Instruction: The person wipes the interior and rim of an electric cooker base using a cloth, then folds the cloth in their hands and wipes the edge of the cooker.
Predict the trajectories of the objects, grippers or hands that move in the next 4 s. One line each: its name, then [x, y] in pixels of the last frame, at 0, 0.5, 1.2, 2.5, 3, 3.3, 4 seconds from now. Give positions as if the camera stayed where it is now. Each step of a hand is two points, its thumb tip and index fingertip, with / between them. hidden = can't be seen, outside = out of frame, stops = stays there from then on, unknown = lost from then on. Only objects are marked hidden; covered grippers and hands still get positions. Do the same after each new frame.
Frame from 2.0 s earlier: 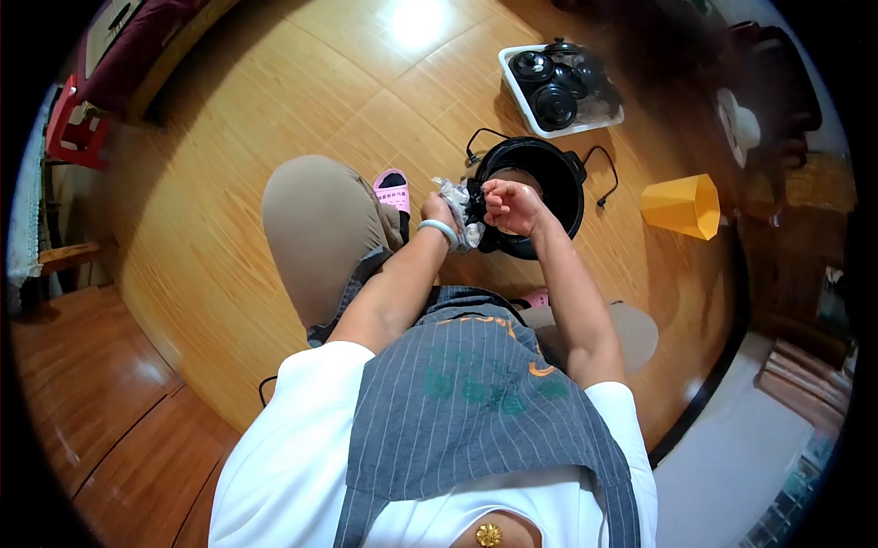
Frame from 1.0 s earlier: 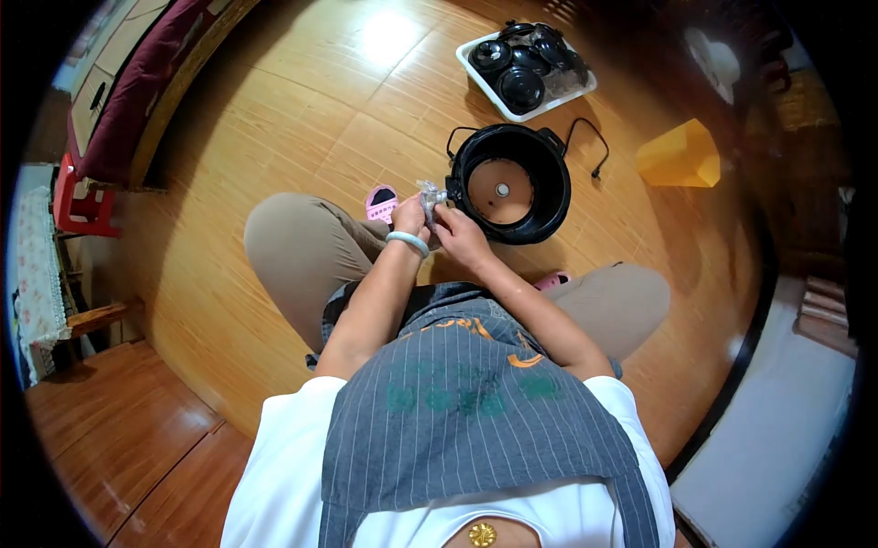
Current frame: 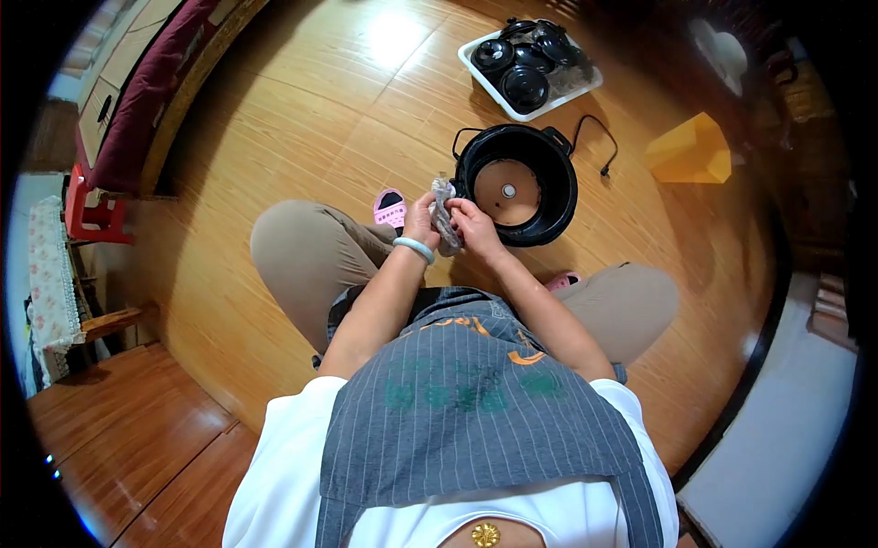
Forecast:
gray cleaning cloth: [444, 214] [446, 195] [458, 192] [460, 194] [458, 194] [456, 193] [447, 210]
left hand: [436, 190]/[446, 190] [446, 189]/[440, 183] [462, 195]/[450, 186] [458, 195]/[448, 184] [463, 197]/[446, 193] [461, 194]/[449, 195] [440, 193]/[429, 197]
right hand: [452, 209]/[443, 205] [445, 238]/[451, 213] [473, 222]/[482, 218] [477, 219]/[483, 218] stops

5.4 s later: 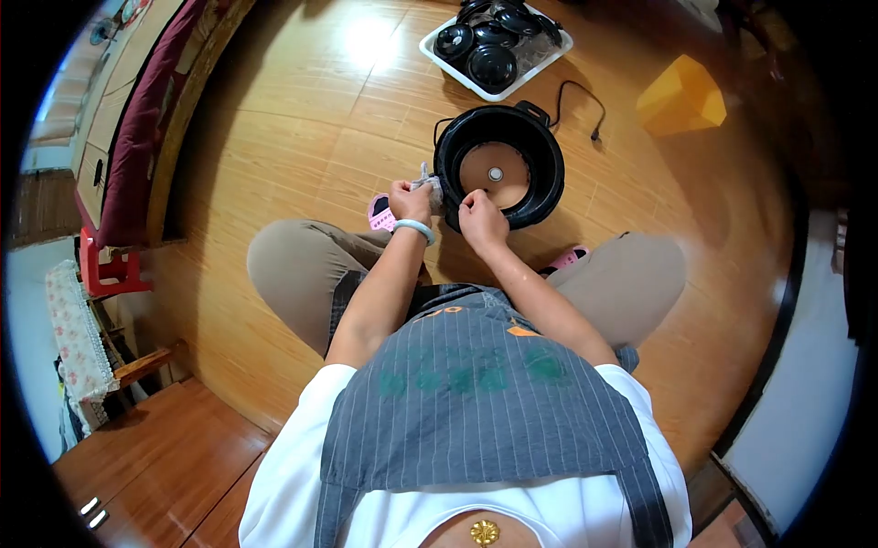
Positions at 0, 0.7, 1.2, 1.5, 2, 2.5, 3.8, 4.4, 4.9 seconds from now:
gray cleaning cloth: [432, 192] [394, 184] [419, 197] [423, 192] [429, 197] [414, 216] [439, 189] [439, 189] [438, 197]
left hand: [430, 184]/[414, 186] [363, 176]/[356, 173] [351, 180]/[380, 155] [361, 172]/[391, 149] [418, 176]/[421, 172] [413, 192]/[410, 190] [438, 178]/[425, 171] [439, 177]/[424, 174] [449, 183]/[439, 185]

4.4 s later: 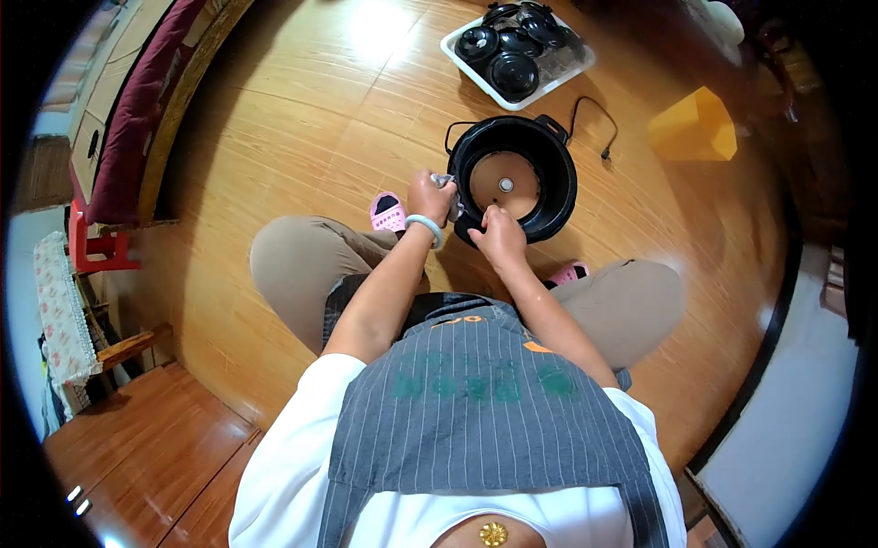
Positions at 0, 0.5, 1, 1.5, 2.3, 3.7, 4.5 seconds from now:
gray cleaning cloth: [450, 196] [448, 203] [452, 205] [441, 209] [449, 197] [444, 188] [441, 215]
left hand: [451, 184]/[436, 179] [461, 191]/[449, 191] [456, 184]/[454, 190] [437, 192]/[434, 190] [448, 189]/[440, 180] [450, 181]/[437, 181] [431, 218]/[423, 207]
right hand: [473, 232]/[490, 226] [472, 229]/[489, 224] [472, 229]/[489, 224] [472, 229]/[490, 222] [472, 230]/[489, 221] [472, 229]/[489, 223] [463, 216]/[467, 224]

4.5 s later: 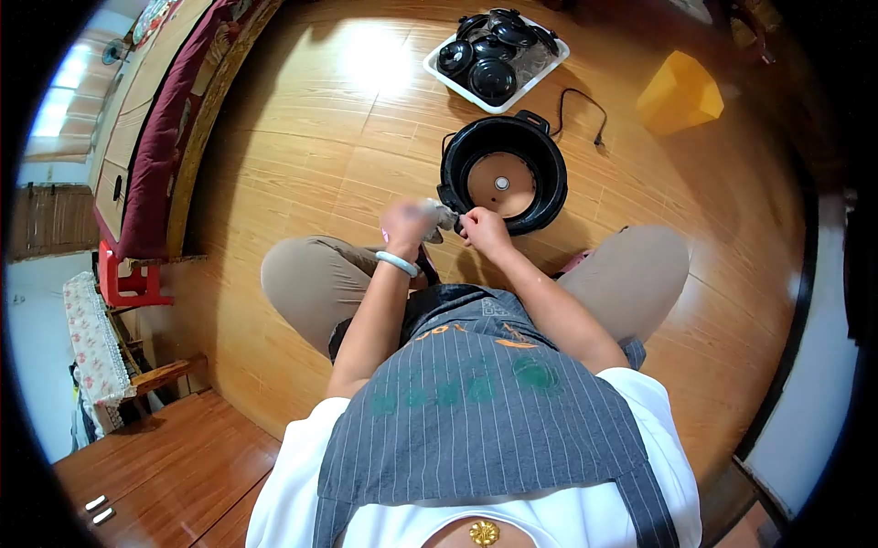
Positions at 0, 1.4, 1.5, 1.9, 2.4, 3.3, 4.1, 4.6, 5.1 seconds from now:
gray cleaning cloth: [438, 216] [443, 223] [445, 225] [448, 235] [444, 226] [447, 200] [447, 193] [475, 228] [473, 228]
left hand: [429, 221]/[419, 211] [435, 233]/[430, 219] [437, 233]/[434, 214] [441, 242]/[442, 228] [443, 219]/[438, 213] [450, 200]/[435, 194] [448, 192]/[434, 186] [485, 228]/[452, 214] [480, 226]/[464, 221]
right hand: [458, 215]/[464, 222] [459, 205]/[454, 206] [456, 208]/[451, 210] [458, 224]/[459, 225] [476, 215]/[482, 223] [482, 214]/[484, 216] [524, 227]/[528, 239] [519, 224]/[517, 237] [517, 226]/[521, 238]

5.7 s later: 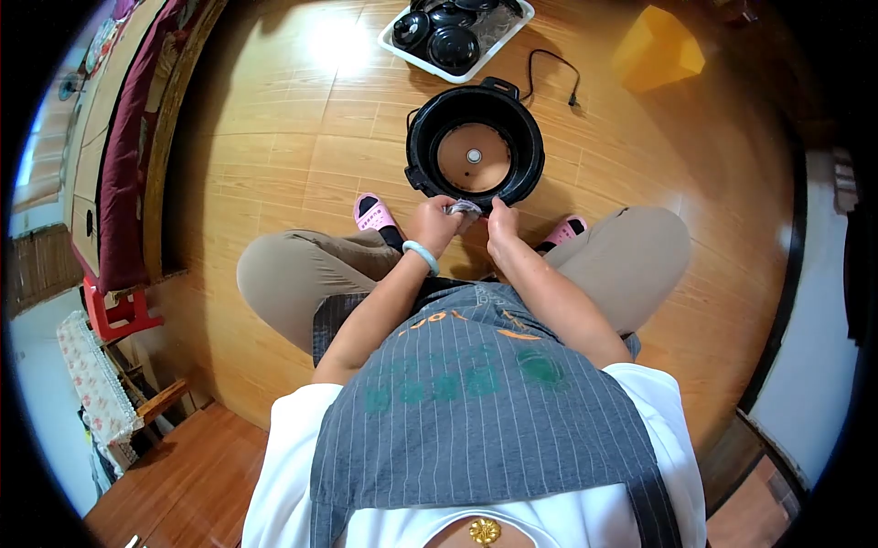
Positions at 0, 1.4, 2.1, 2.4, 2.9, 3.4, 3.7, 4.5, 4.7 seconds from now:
gray cleaning cloth: [465, 211] [458, 211] [456, 217] [453, 218] [440, 218] [408, 217] [408, 213] [432, 192] [444, 198]
black electric cooker base: [475, 148] [475, 149] [475, 150] [474, 149] [474, 149] [479, 151] [481, 151] [495, 146] [499, 149]
left hand: [459, 211]/[454, 208] [461, 204]/[430, 202] [457, 202]/[424, 196] [445, 201]/[420, 199] [419, 202]/[412, 201] [388, 202]/[388, 198] [381, 199]/[386, 200] [427, 186]/[420, 182] [443, 192]/[436, 186]
right hand: [493, 196]/[497, 207] [493, 195]/[499, 211] [493, 195]/[498, 211] [496, 195]/[495, 211] [495, 192]/[494, 209] [476, 204]/[480, 214] [460, 206]/[453, 209] [511, 203]/[514, 208] [524, 202]/[526, 209]

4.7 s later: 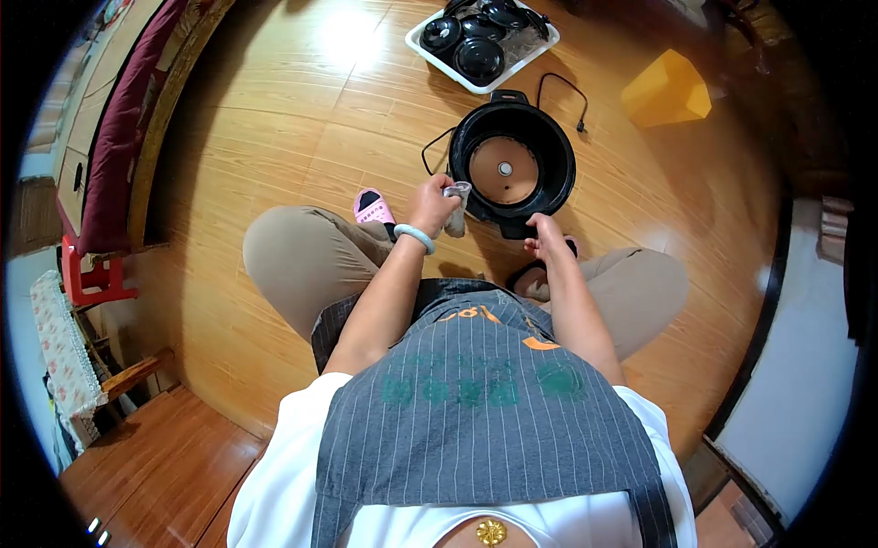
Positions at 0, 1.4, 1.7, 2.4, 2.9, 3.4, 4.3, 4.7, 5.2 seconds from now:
gray cleaning cloth: [457, 203] [446, 189] [452, 178] [453, 189] [446, 158] [455, 123] [457, 122] [455, 135] [446, 154]
left hand: [456, 197]/[450, 190] [440, 169]/[432, 169] [452, 162]/[443, 160] [457, 180]/[444, 172] [446, 151]/[436, 150] [457, 128]/[449, 121] [456, 126]/[450, 118] [452, 135]/[454, 131] [449, 146]/[444, 143]

